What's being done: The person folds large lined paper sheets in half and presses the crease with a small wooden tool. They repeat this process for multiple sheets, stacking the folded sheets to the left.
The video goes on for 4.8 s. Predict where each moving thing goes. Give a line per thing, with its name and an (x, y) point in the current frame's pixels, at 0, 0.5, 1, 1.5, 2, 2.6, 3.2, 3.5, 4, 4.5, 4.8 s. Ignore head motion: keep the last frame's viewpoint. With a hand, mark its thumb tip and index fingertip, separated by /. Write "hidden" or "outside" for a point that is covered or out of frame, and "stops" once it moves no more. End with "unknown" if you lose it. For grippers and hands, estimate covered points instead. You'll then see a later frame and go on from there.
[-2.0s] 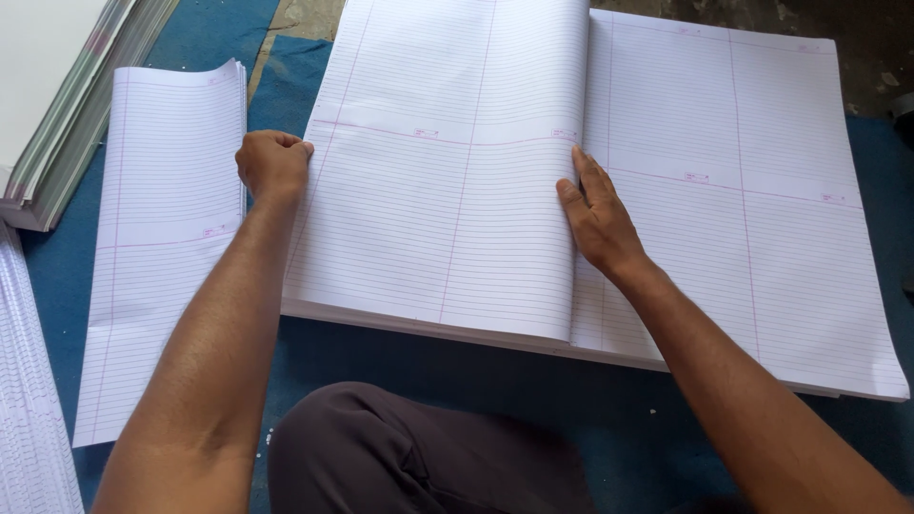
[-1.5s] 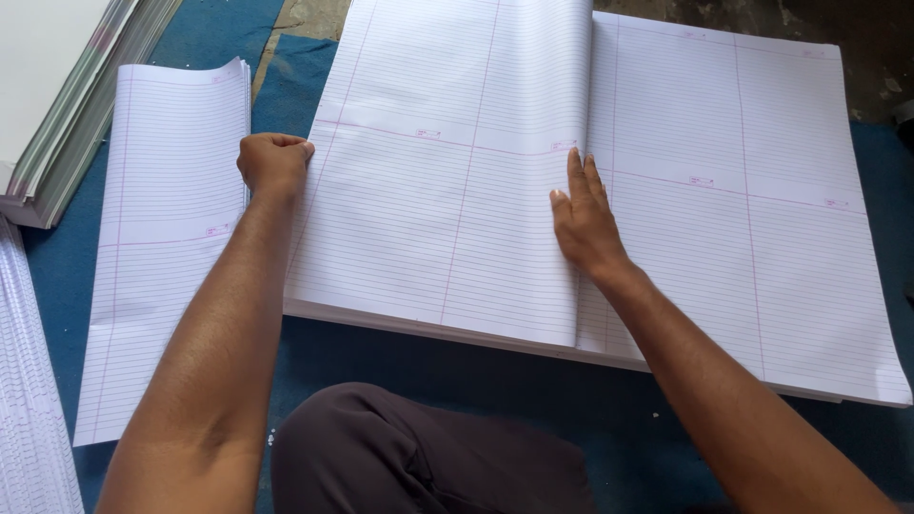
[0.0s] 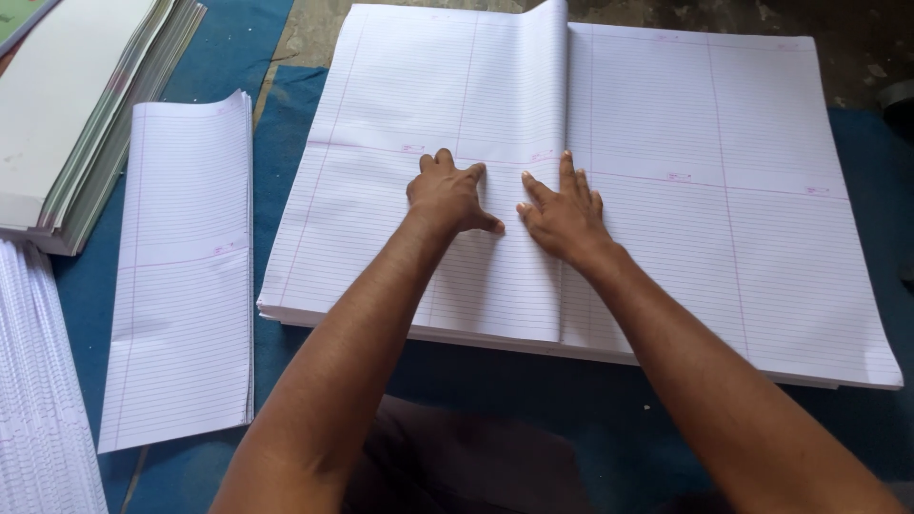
flat brown wooden creasing tool: hidden hidden hidden (846, 318) (851, 304) (835, 247) (589, 268) (579, 279) (590, 278) (592, 243) (592, 229)
right hand: (519, 202)/(525, 174) (661, 200)/(674, 179) (840, 252)/(840, 237) (837, 321)/(859, 313) (850, 311)/(867, 304) (834, 249)/(838, 222) (589, 272)/(569, 232) (560, 285)/(538, 257) (571, 286)/(554, 251) (571, 249)/(562, 218) (573, 233)/(564, 202)

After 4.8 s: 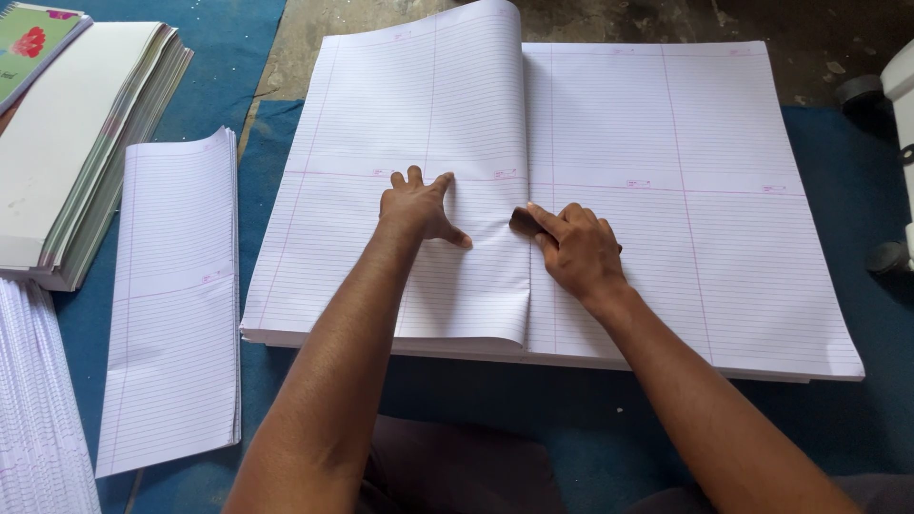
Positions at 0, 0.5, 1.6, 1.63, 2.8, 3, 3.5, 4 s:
flat brown wooden creasing tool: (557, 233) (556, 203) (555, 136) (555, 135) (551, 76) (551, 67) (552, 53) (552, 65)
right hand: (540, 238)/(529, 209) (540, 210)/(534, 180) (537, 139)/(539, 112) (537, 137)/(539, 110) (533, 78)/(538, 52) (535, 68)/(539, 43) (534, 53)/(543, 29) (535, 65)/(541, 38)

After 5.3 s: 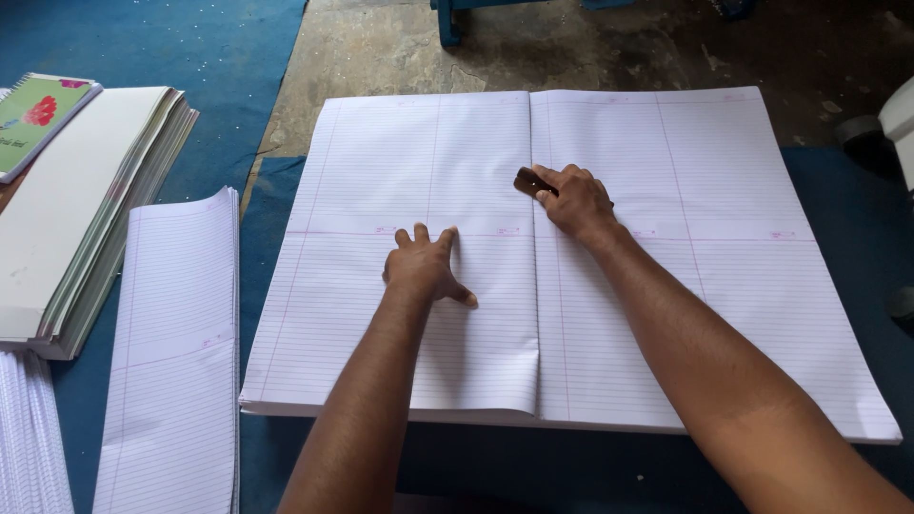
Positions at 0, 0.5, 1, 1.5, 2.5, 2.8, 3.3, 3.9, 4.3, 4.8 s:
flat brown wooden creasing tool: (556, 191) (563, 218) (562, 248) (561, 289) (562, 345) (566, 376) (571, 410) (571, 407) (694, 324) (749, 331)
left hand: (476, 310)/(450, 228) (481, 307)/(450, 235) (477, 304)/(467, 243) (478, 309)/(471, 250) (487, 327)/(468, 251) stops
right hand: (537, 196)/(535, 169) (545, 222)/(541, 194) (541, 250)/(535, 219) (538, 290)/(530, 259) (541, 347)/(526, 316) (550, 373)/(527, 342) (555, 410)/(527, 382) (560, 402)/(534, 372) (683, 312)/(681, 277) (742, 326)/(742, 300)

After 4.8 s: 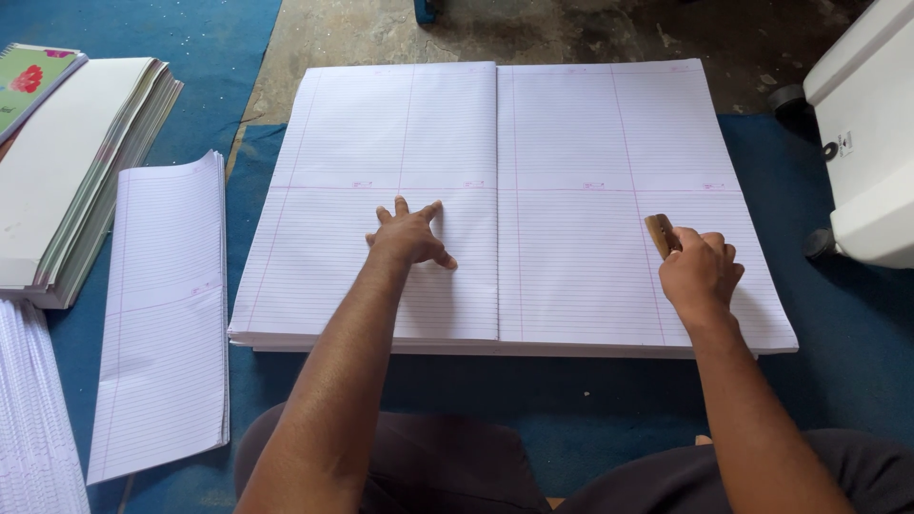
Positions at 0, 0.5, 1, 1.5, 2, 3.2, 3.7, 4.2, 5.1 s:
folded bunch of large lined sheets: (384, 189) (384, 189) (382, 188) (386, 187) (440, 193) (499, 202) (487, 201) (476, 200) (460, 200)
right hand: (675, 258)/(676, 236) (559, 244)/(568, 217) (490, 225)/(507, 225) (485, 202)/(491, 210) (552, 199)/(558, 207) (506, 220)/(538, 198) (543, 224)/(562, 192) (527, 231)/(527, 198) (476, 243)/(493, 197)

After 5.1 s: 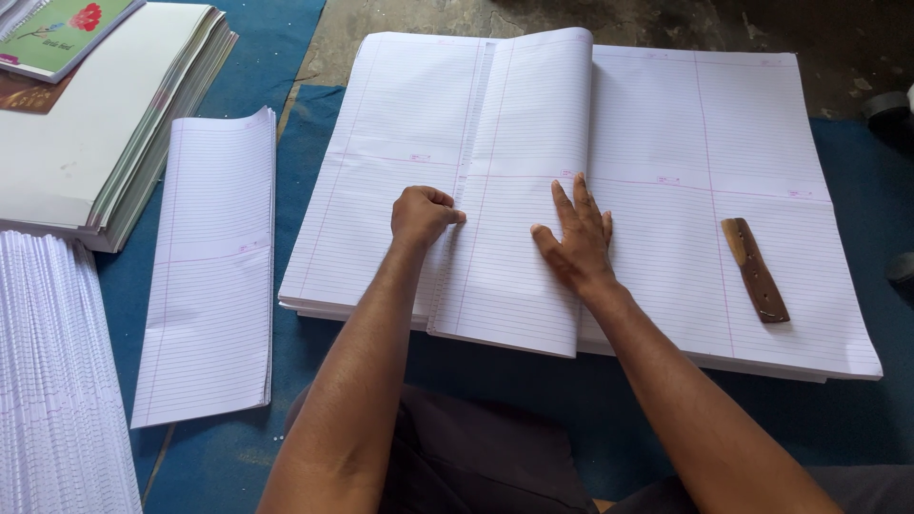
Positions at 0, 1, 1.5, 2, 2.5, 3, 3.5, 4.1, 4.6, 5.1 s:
flat brown wooden creasing tool: (754, 270) (754, 270) (754, 270) (754, 270) (754, 270) (754, 270) (754, 270) (753, 273) (693, 226) (586, 226)
left hand: (464, 217)/(453, 208) (458, 218)/(452, 206) (459, 215)/(453, 209) (464, 208)/(451, 212) (453, 206)/(454, 176) (470, 206)/(477, 204) (499, 233)/(480, 213) (502, 244)/(512, 182) (508, 247)/(512, 185) (517, 255)/(509, 183)
right hand: (535, 232)/(557, 185) (528, 240)/(549, 190) (524, 238)/(544, 194) (518, 242)/(542, 197) (517, 243)/(541, 196) (528, 226)/(548, 194) (651, 221)/(665, 188) (730, 271)/(753, 265) (678, 233)/(684, 223) (580, 229)/(569, 201)

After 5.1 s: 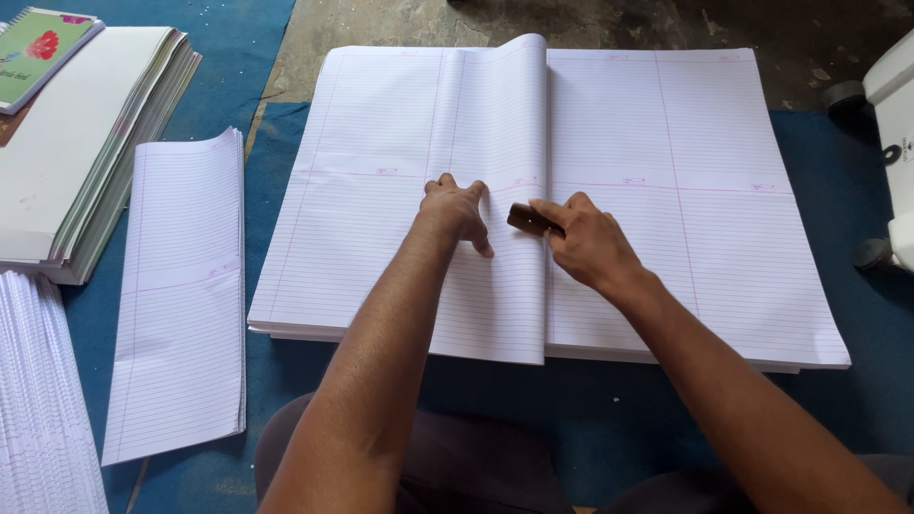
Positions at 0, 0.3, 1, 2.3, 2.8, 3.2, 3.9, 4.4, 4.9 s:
flat brown wooden creasing tool: (553, 228) (555, 239) (558, 212) (553, 128) (549, 104) (551, 88) (550, 65) (551, 67) (563, 91)
right hand: (551, 231)/(539, 204) (551, 244)/(539, 217) (551, 219)/(541, 193) (547, 140)/(544, 115) (545, 118)/(543, 94) (545, 103)/(546, 78) (545, 79)/(552, 57) (547, 80)/(552, 56) (557, 104)/(561, 80)

